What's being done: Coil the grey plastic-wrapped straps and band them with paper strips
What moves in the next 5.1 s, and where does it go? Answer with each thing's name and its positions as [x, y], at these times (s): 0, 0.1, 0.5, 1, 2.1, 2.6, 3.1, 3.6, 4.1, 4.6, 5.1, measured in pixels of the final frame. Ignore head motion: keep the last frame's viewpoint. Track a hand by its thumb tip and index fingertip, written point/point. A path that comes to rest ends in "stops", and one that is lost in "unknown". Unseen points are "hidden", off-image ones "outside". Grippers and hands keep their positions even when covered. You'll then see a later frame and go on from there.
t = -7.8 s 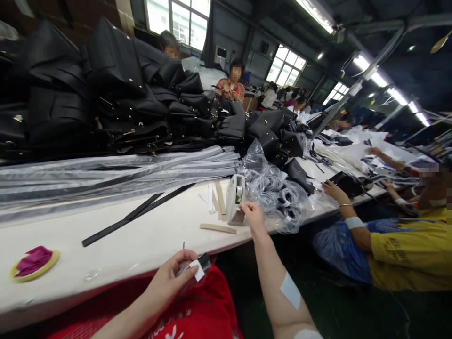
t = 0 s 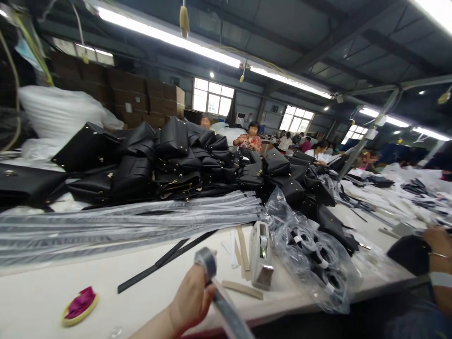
grey plastic-wrapped strap: [208, 267] [223, 297] [225, 303] [218, 260] [224, 262] [224, 313] outside outside outside outside outside
paper strip: [243, 289] [243, 289] [243, 289] [243, 289] [243, 289] [243, 289] [243, 289] [230, 284] outside outside outside
left hand: [214, 291]/[218, 270] [226, 315]/[226, 298] [220, 278]/[233, 311] [221, 267]/[224, 268] [225, 261]/[226, 267] [227, 298]/[214, 335] [214, 303]/[216, 335] [213, 335]/outside [204, 331]/outside [203, 336]/outside outside

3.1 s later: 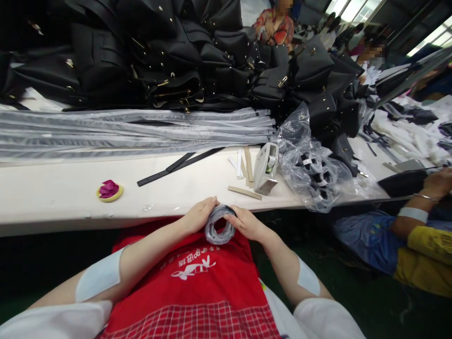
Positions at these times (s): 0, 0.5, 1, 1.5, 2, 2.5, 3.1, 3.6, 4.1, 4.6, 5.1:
grey plastic-wrapped strap: [220, 225] [210, 235] [207, 237] [204, 242] [210, 245] [212, 242] [215, 242] [210, 233] [220, 220] [225, 222] [224, 213]
paper strip: [244, 192] [238, 187] [212, 229] [216, 226] [219, 223] [220, 219] [217, 226] [219, 221] [238, 208] [250, 215] [244, 209]
left hand: [221, 199]/[222, 216] [220, 215]/[220, 220] [213, 213]/[213, 220] [212, 215]/[216, 226] [221, 225]/[218, 232] [220, 225]/[220, 229] [220, 227]/[219, 220] [221, 218]/[221, 218] [227, 211]/[226, 210] [230, 213]/[228, 214] [232, 211]/[229, 209]
right hand: [224, 216]/[224, 217] [235, 201]/[234, 197] [229, 227]/[233, 232] [212, 231]/[216, 231] [218, 216]/[221, 225] [221, 217]/[217, 221] [220, 225]/[224, 225] [231, 232]/[219, 218] [246, 210]/[241, 198] [274, 182]/[270, 186] [258, 203]/[256, 207]

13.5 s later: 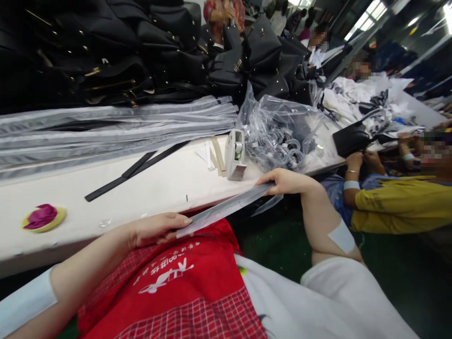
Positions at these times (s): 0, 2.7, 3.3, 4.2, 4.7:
grey plastic-wrapped strap: [226, 207] [175, 163] [198, 189] [196, 186] [192, 204]
left hand: [192, 219]/[189, 235] [148, 148]/[173, 154] [187, 182]/[194, 212] [207, 196]/[204, 195] [185, 184]/[199, 211]
right hand: [266, 195]/[255, 190] [218, 204]/[215, 199] [225, 188]/[222, 189] [224, 175]/[206, 190] [207, 193]/[191, 213]

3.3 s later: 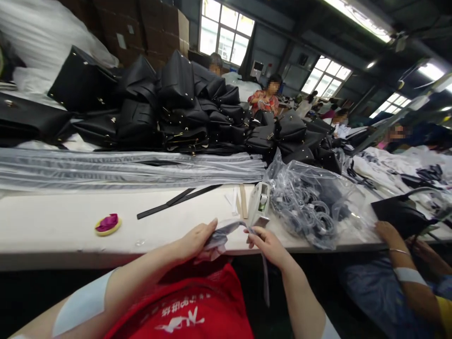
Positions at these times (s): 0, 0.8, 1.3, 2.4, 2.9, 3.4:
grey plastic-wrapped strap: [225, 233] [225, 229] [218, 246] [203, 282] stops
left hand: [220, 223]/[217, 255] [231, 241]/[228, 240] [218, 225]/[223, 256] [212, 258]/[209, 268] stops
right hand: [248, 238]/[244, 238] [251, 224]/[234, 236] [233, 238]/[213, 255] [237, 205]/[235, 205] [234, 206]/[235, 207] [238, 204]/[236, 206]

